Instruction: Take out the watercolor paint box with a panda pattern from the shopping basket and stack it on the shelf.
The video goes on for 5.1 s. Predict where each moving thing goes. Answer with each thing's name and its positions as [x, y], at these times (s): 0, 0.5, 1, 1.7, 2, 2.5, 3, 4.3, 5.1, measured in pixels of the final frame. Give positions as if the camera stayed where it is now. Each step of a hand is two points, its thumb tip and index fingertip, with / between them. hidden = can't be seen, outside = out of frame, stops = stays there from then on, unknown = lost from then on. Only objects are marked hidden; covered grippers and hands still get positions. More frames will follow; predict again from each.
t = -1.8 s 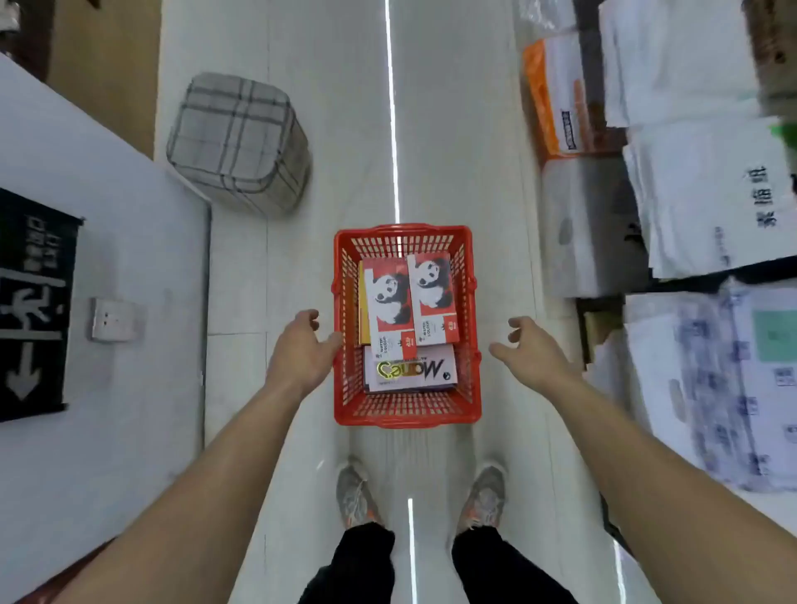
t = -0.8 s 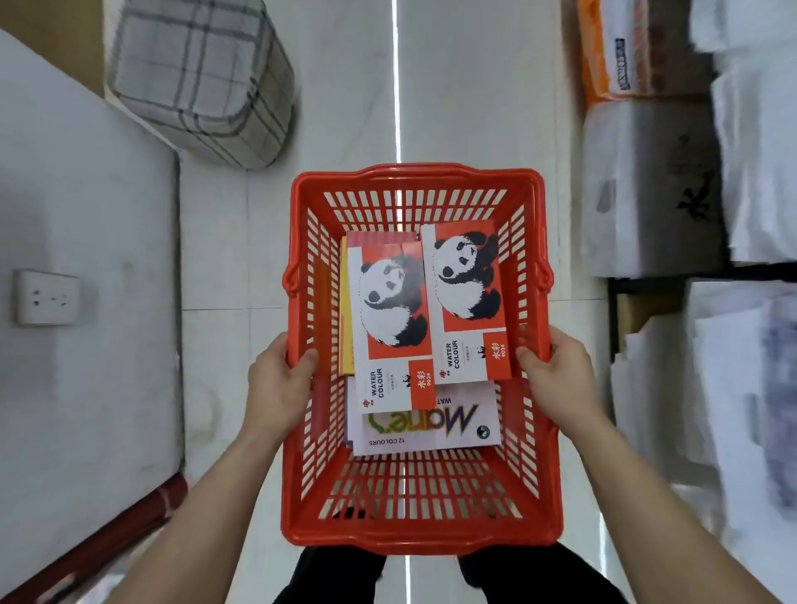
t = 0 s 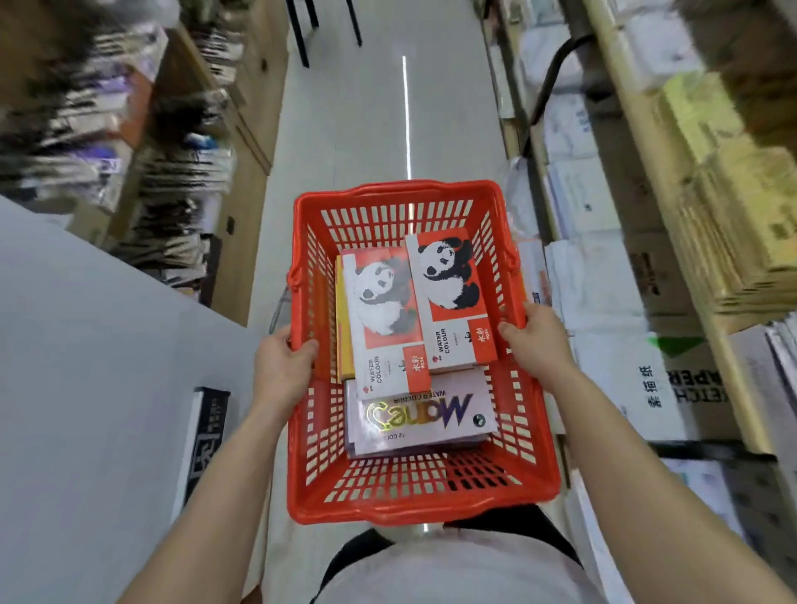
red shopping basket: [417, 352] [416, 122] outside outside outside outside outside outside outside
panda watercolor box: [386, 321] [386, 321] [386, 321] [386, 321] [386, 321] [386, 321] [386, 321] outside outside
panda watercolor box: [451, 299] [451, 299] [451, 299] [451, 299] [451, 299] [451, 299] [451, 299] [451, 299] outside
left hand: [314, 336]/[316, 332] [325, 118]/[330, 112] outside outside outside outside outside outside outside
right hand: [503, 323]/[494, 316] [488, 96]/[482, 89] outside outside outside outside outside outside outside

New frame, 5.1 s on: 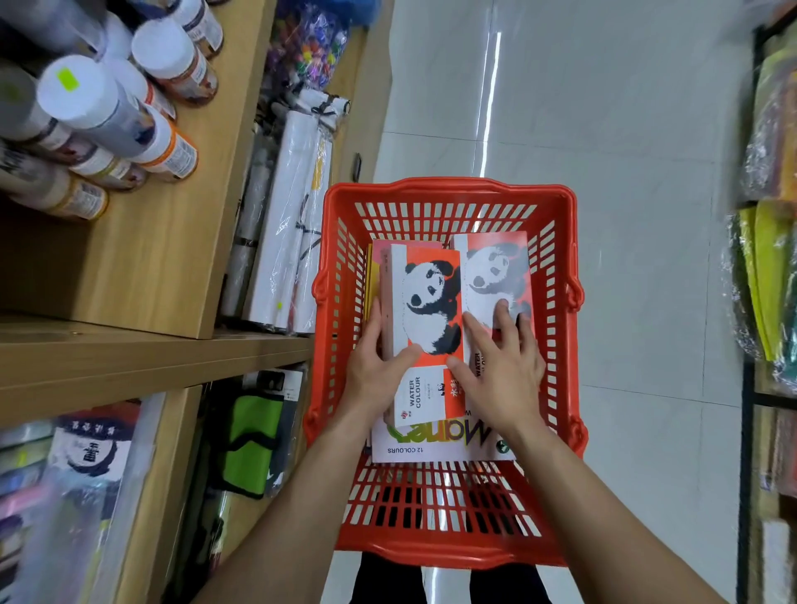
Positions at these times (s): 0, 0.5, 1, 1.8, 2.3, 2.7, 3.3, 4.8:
panda watercolor box: [426, 334] [361, 343] [352, 355] [306, 371] [266, 384] [255, 394] [262, 398] outside
panda watercolor box: [493, 305] [471, 315] [479, 313] [457, 323] [375, 305] [370, 305] [369, 310] hidden
left hand: [419, 346]/[384, 295] [360, 362]/[312, 304] [345, 374]/[308, 320] [298, 394]/[252, 333] [259, 412]/[204, 353] [254, 416]/[202, 362] [261, 419]/[215, 367] unknown
right hand: [450, 355]/[469, 311] [469, 345]/[513, 313] [430, 325]/[520, 302] [443, 318]/[478, 301] [383, 300]/[402, 279] [367, 328]/[399, 291] [373, 333]/[405, 294] outside/[537, 529]

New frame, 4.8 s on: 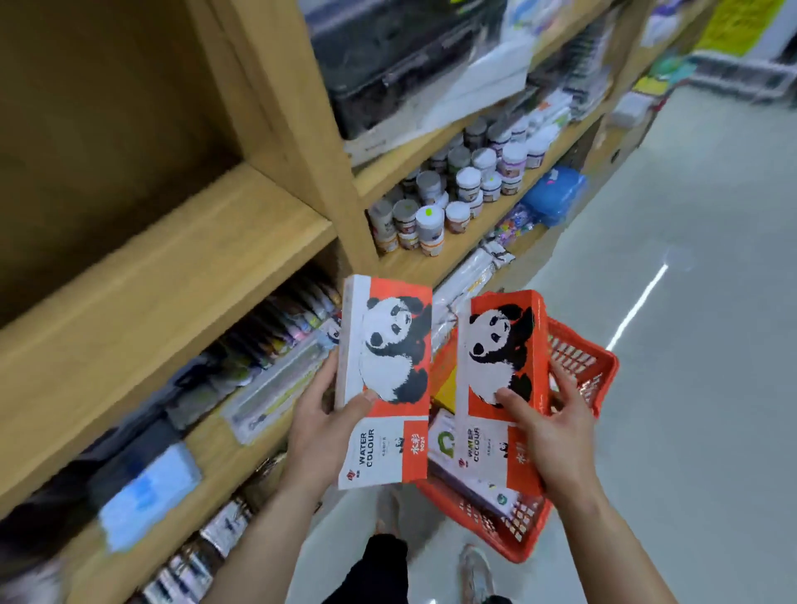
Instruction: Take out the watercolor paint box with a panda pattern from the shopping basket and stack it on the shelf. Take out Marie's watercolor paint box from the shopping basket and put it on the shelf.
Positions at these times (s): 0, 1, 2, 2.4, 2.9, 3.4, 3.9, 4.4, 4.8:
panda watercolor box: [386, 380] outside [108, 206] [161, 165] [165, 111] [156, 103] [156, 103] [159, 103] hidden
panda watercolor box: [501, 386] [37, 265] outside outside [106, 209] [138, 194] [183, 202] [206, 199] hidden
left hand: [374, 397]/[346, 344] outside [68, 249]/[49, 214] [115, 198]/[117, 190] [219, 253]/[199, 216] [225, 234]/[180, 183] [197, 194]/[141, 152] [349, 403]/[348, 394] [419, 412]/[407, 382]
right hand: [497, 394]/[526, 357] [151, 230]/[186, 232] [128, 233]/[154, 189] [258, 290]/[257, 238] [221, 266]/[258, 199] [191, 224]/[235, 153] [198, 191]/[209, 125] [443, 365]/[454, 356] [495, 453]/[507, 445]

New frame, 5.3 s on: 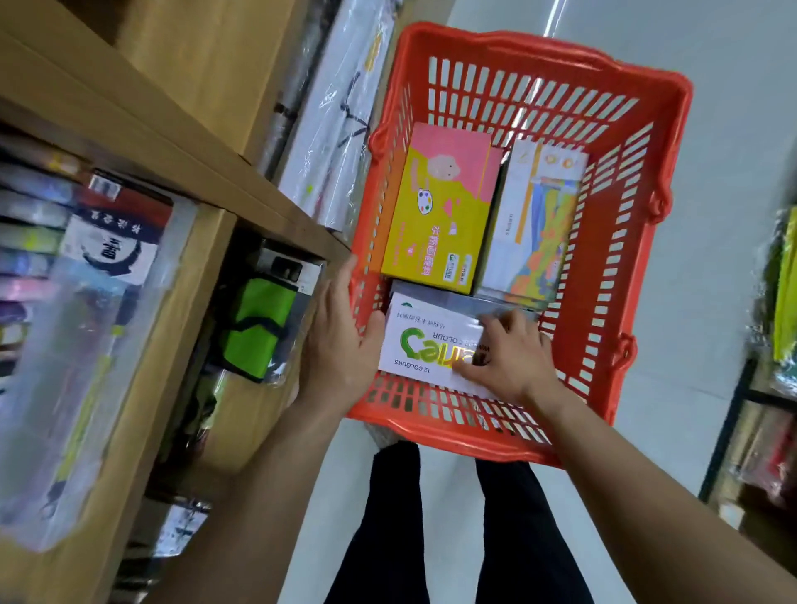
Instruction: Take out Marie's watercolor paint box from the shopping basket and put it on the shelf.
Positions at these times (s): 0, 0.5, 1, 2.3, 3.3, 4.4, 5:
white Marie's watercolor box: [448, 349] [443, 348] [442, 349] [447, 355] outside hidden hidden
blue-purple paint box: hidden hidden hidden [417, 305] [466, 338] [460, 307] hidden
left hand: [374, 312]/[350, 256] [381, 312]/[351, 259] [383, 312]/[354, 258] [379, 309]/[353, 259] [436, 335]/[429, 301] [425, 343]/[406, 310] unknown
right hand: [455, 364]/[479, 321] [436, 368]/[466, 308] [432, 364]/[466, 302] [444, 369]/[464, 321] [686, 278]/[665, 267] [713, 222]/[685, 218] unknown

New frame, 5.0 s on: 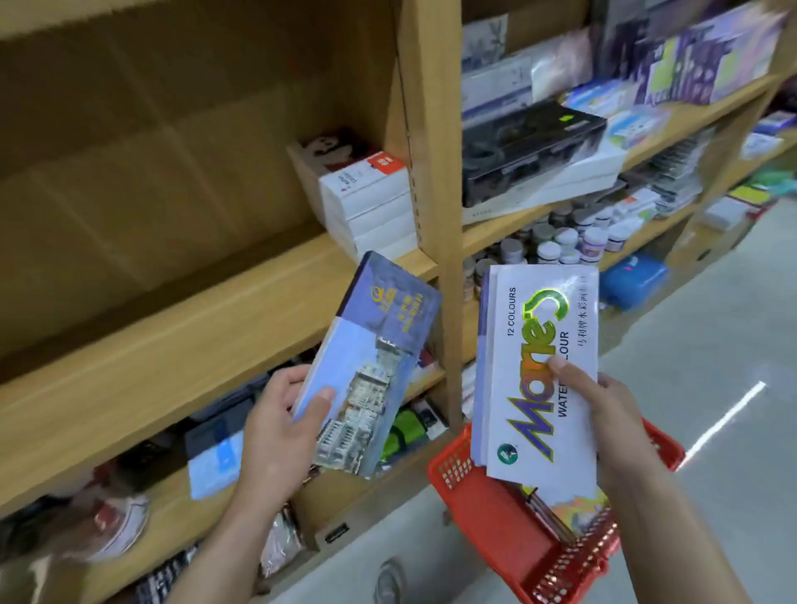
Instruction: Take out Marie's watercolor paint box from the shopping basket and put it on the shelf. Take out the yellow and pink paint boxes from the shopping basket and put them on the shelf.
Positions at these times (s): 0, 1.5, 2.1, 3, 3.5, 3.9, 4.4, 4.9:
white Marie's watercolor box: [539, 374] [221, 265] [287, 215] hidden hidden hidden hidden hidden
blue-purple paint box: [369, 364] [246, 345] [324, 289] hidden hidden hidden hidden hidden
left hand: [325, 388]/[323, 375] [234, 334]/[195, 296] [308, 271]/[272, 250] [487, 446]/[478, 414] [510, 466]/[502, 445] [509, 464]/[486, 440] [514, 471]/[484, 459] [521, 473]/[480, 463]
right hand: [548, 370]/[533, 368] [269, 286]/[254, 276] [341, 302]/[358, 267] [566, 491]/[583, 479] [555, 450]/[575, 438] [548, 425]/[574, 422] [543, 427]/[567, 424] [546, 419]/[573, 413]

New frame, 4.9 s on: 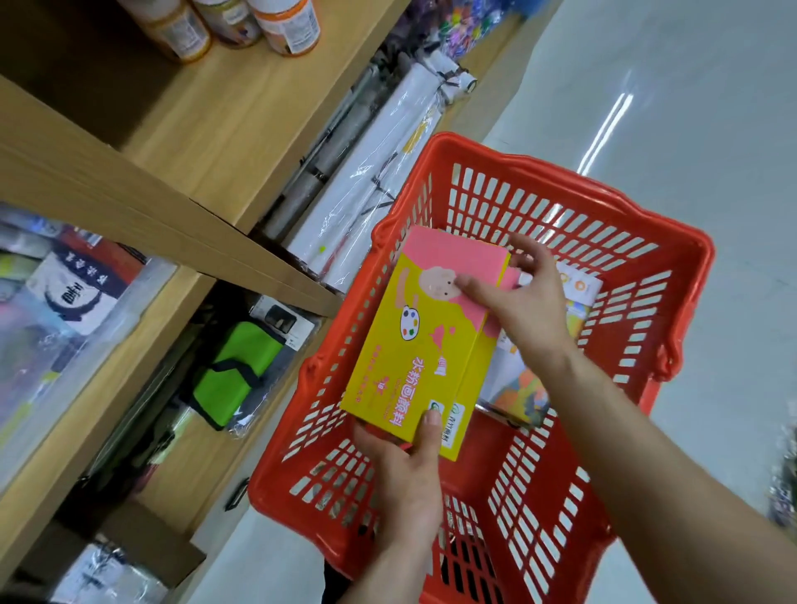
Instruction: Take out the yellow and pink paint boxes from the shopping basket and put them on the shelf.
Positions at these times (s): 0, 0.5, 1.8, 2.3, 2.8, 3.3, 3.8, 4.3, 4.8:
yellow and pink paint boxes: [430, 339] [579, 337] [626, 349] [619, 359] hidden hidden hidden hidden hidden
teal floral paint box: hidden [436, 311] [444, 307] [436, 318] [311, 475] hidden hidden hidden hidden
left hand: [437, 410]/[366, 398] [428, 378]/[416, 376] [433, 369]/[398, 355] [427, 352]/[391, 335] [228, 560]/[103, 563] unknown
right hand: [457, 280]/[502, 244] [531, 320]/[591, 297] [572, 346]/[651, 317] [554, 345]/[621, 311] [708, 404]/outside unknown

